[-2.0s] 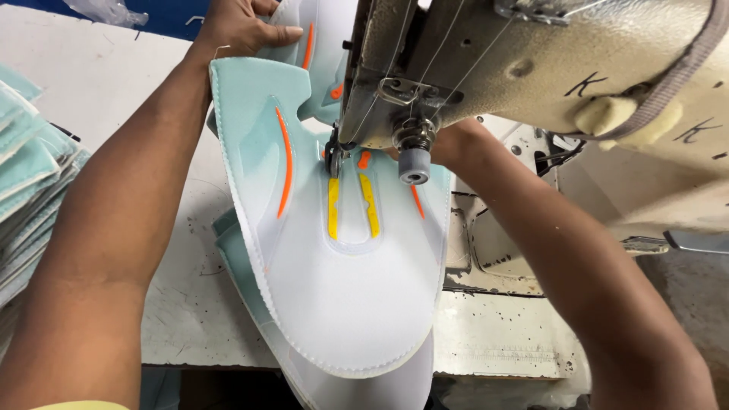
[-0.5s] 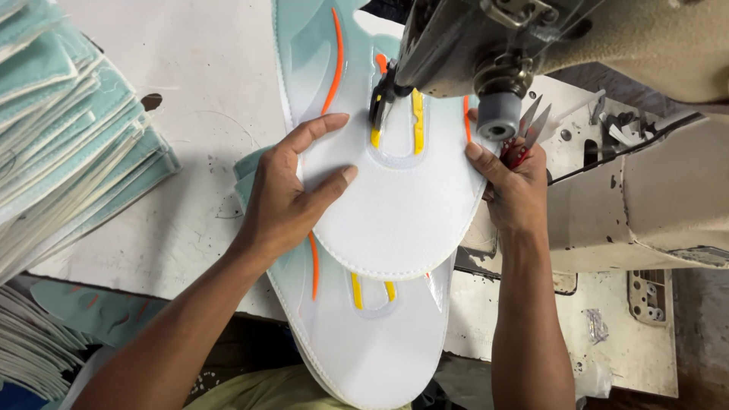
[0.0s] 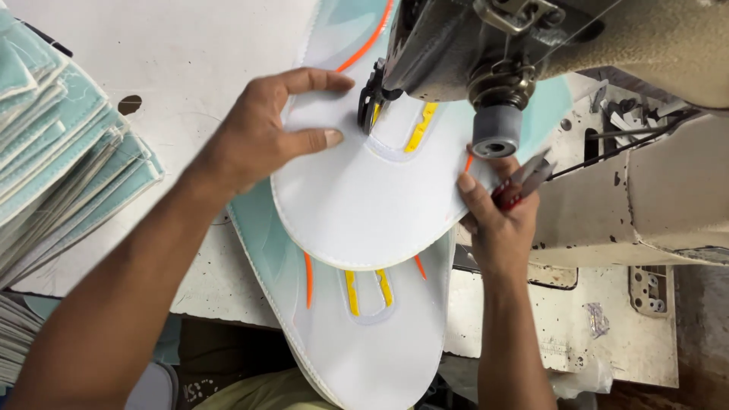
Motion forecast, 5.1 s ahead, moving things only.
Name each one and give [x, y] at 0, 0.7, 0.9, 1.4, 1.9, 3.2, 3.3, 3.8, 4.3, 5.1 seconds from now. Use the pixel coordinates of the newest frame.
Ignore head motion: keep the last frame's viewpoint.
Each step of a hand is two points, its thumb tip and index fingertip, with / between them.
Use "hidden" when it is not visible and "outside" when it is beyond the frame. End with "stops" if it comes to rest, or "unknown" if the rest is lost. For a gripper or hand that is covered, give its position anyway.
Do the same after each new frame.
mint and white shoe upper: [396, 131] [415, 149] [414, 150] [415, 145] [396, 177] [387, 101] stops
mint and white shoe upper: [369, 296] [369, 296] [369, 296] [369, 296] [369, 296] [369, 296] [369, 296] [369, 330] [397, 387] [361, 226]
red-handled thread snips: [521, 184] [421, 280] [438, 274] [484, 260] [531, 246] hidden hidden [491, 306] [495, 290] [503, 257]
left hand: [341, 143]/[351, 90] [375, 238]/[337, 174] [362, 213]/[336, 153] [345, 185]/[346, 125] [303, 220]/[279, 136] [186, 181]/[160, 157] [256, 271]/[229, 245] [316, 346]/[266, 299] [327, 369]/[322, 341] [310, 194]/[298, 143]
right hand: [461, 178]/[471, 156] [394, 264]/[419, 226] [452, 294]/[448, 270] [516, 96]/[518, 88] [481, 235]/[510, 192] [480, 236]/[480, 234] [447, 264]/[463, 257] [444, 306]/[474, 288] [495, 379]/[526, 351] [439, 246]/[463, 209]

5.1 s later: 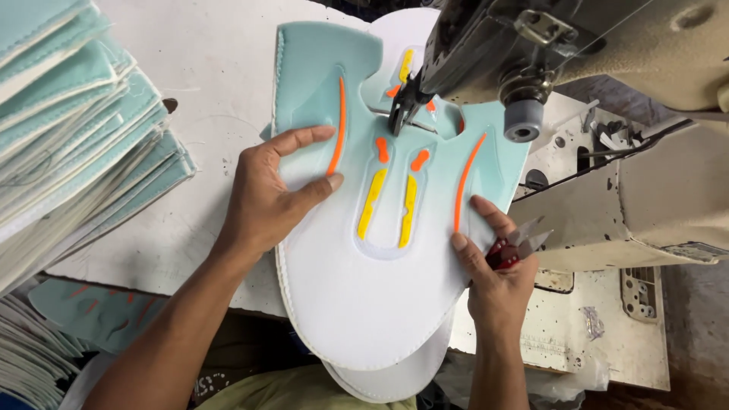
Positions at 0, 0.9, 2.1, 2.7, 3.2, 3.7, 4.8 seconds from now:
mint and white shoe upper: [404, 63] [386, 77] outside hidden hidden hidden hidden
mint and white shoe upper: [390, 211] [415, 176] [400, 157] [400, 157] [401, 173] [404, 141] [433, 141]
red-handled thread snips: [515, 247] [535, 195] hidden [554, 173] [526, 175] [527, 154] [479, 259]
left hand: [342, 182]/[331, 137] [382, 31]/[344, 27] outside [271, 33]/outside [353, 221]/[336, 162] [358, 191]/[347, 135] [306, 157]/[225, 95]
right hand: [455, 237]/[477, 204] [493, 198]/[506, 169] [478, 79]/[476, 46] [532, 166]/[528, 159] [476, 181]/[479, 152] [474, 150]/[477, 125] [438, 235]/[455, 206]

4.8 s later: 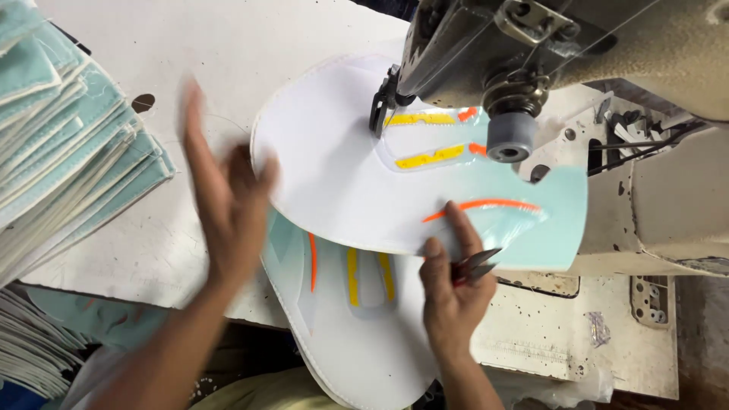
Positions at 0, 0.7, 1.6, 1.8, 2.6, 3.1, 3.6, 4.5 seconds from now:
mint and white shoe upper: [424, 139] [421, 153] [395, 164] [394, 146] [399, 115] stops
mint and white shoe upper: [370, 282] [370, 282] [370, 282] [370, 282] [370, 282] [345, 340] outside [375, 202]
red-handled thread snips: [473, 266] hidden [518, 236] [518, 224] [496, 274] [485, 298] [496, 280] [523, 239]
left hand: [282, 160]/[192, 91] [345, 170]/[348, 118] [300, 189]/[289, 127] [302, 156]/[290, 97] [214, 235]/[220, 213] [322, 314]/[258, 270] outside [324, 172]/[318, 137]
right hand: [429, 241]/[449, 208] [522, 110]/[542, 83] [470, 222]/[481, 201] [472, 206]/[485, 183] [481, 258]/[483, 252] [439, 291]/[467, 280] outside [466, 231]/[477, 201]

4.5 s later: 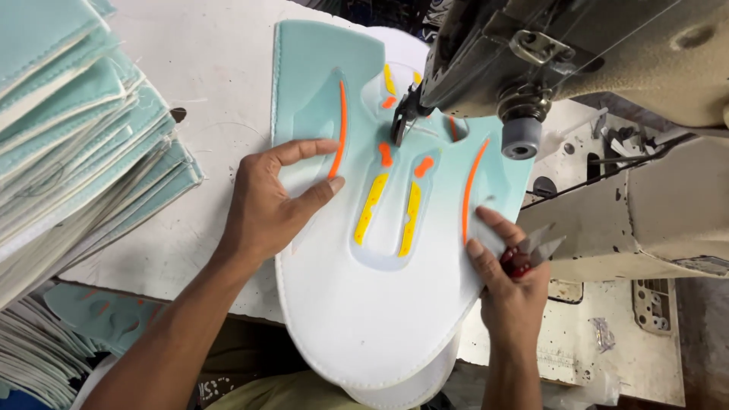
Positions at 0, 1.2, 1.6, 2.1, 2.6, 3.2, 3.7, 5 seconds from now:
mint and white shoe upper: [400, 77] [406, 34] [420, 4] hidden hidden hidden hidden hidden
mint and white shoe upper: [390, 216] [406, 185] [406, 185] [409, 203] [409, 164] [414, 157] [443, 174] [405, 182]
red-handled thread snips: [527, 254] hidden hidden [550, 229] [534, 184] [538, 206] [422, 302] [526, 261]
left hand: [342, 188]/[336, 156] outside/[347, 10] outside [340, 263]/[325, 181] [364, 224]/[360, 175] [357, 181]/[366, 140] [355, 225]/[328, 154] [312, 195]/[302, 139]
right hand: [473, 246]/[483, 217] [479, 136]/[490, 128] [494, 110]/[500, 89] [542, 250]/[535, 204] [482, 194]/[489, 166] [482, 210]/[492, 195] [400, 281]/[406, 252] [478, 249]/[509, 213]

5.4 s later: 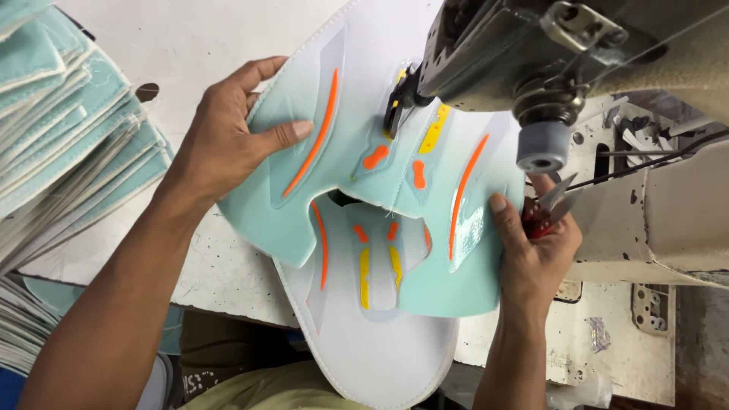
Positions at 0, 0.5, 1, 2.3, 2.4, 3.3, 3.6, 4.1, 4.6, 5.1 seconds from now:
mint and white shoe upper: [413, 128] [390, 61] [390, 61] [390, 61] [390, 61] [390, 61] [390, 61] [388, 52] outside hidden
mint and white shoe upper: [379, 277] [379, 277] [351, 367] [351, 302] [352, 299] [369, 203] [390, 191] [418, 177] stops
red-handled thread snips: [547, 208] [509, 272] [483, 315] [550, 285] [552, 283] [544, 224] [562, 190] [578, 193] [592, 197] [605, 199]
left hand: [308, 129]/[297, 68] [205, 206]/[222, 200] [332, 332]/[264, 271] [312, 233]/[316, 200] [306, 234]/[308, 200] [312, 157]/[314, 121] [326, 154]/[321, 121] [278, 49]/[294, 62] outside [254, 67]/[194, 8]
right hand: [498, 199]/[526, 167] [498, 269]/[508, 262] [438, 309]/[468, 294] [490, 264]/[533, 231] [486, 255]/[530, 222] [482, 197]/[510, 175] [496, 169]/[521, 143] [576, 164]/[589, 142] [480, 83]/[494, 52] [555, 193]/[572, 165]

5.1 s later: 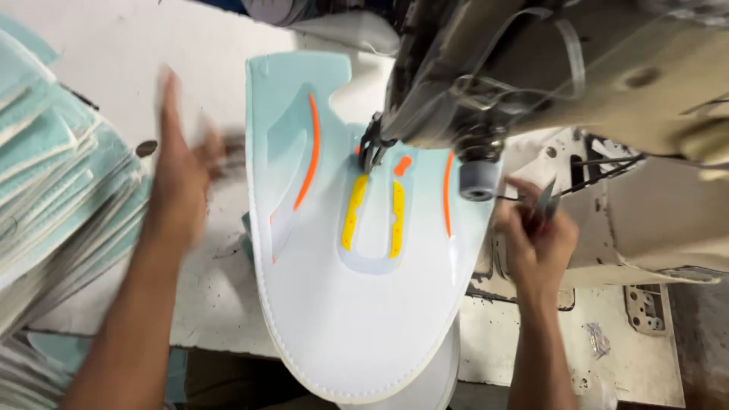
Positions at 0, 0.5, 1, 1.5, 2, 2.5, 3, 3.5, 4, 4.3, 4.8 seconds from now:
mint and white shoe upper: [376, 219] [363, 206] [370, 170] [375, 163] [397, 189] [398, 181] [371, 215] [360, 171] [361, 155] [363, 161] [363, 161]
mint and white shoe upper: [427, 393] [427, 393] [427, 393] [427, 393] [427, 393] [427, 393] [427, 393] [427, 393] [427, 393] [427, 393] [340, 316]
red-handled thread snips: [542, 208] [499, 206] [503, 175] [498, 204] [393, 310] [451, 287] [510, 263] [491, 232] [506, 200] [472, 258] [423, 342]
left hand: [221, 126]/[166, 79] [316, 259]/[308, 204] [325, 210]/[319, 157] [324, 170]/[333, 119] [341, 259]/[315, 193] [333, 216]/[325, 164] [303, 200]/[269, 123] [281, 175]/[267, 127] [231, 132]/[223, 94] [284, 337]/[249, 296] [300, 300]/[250, 254]
right hand: [499, 207]/[512, 181] [444, 216]/[451, 181] [446, 182]/[453, 158] [444, 205]/[451, 191] [364, 293]/[373, 257] [509, 131]/[508, 118] [462, 258]/[482, 217] [447, 226]/[473, 191] [488, 193]/[467, 186] [425, 304]/[442, 295] [404, 337]/[434, 310]

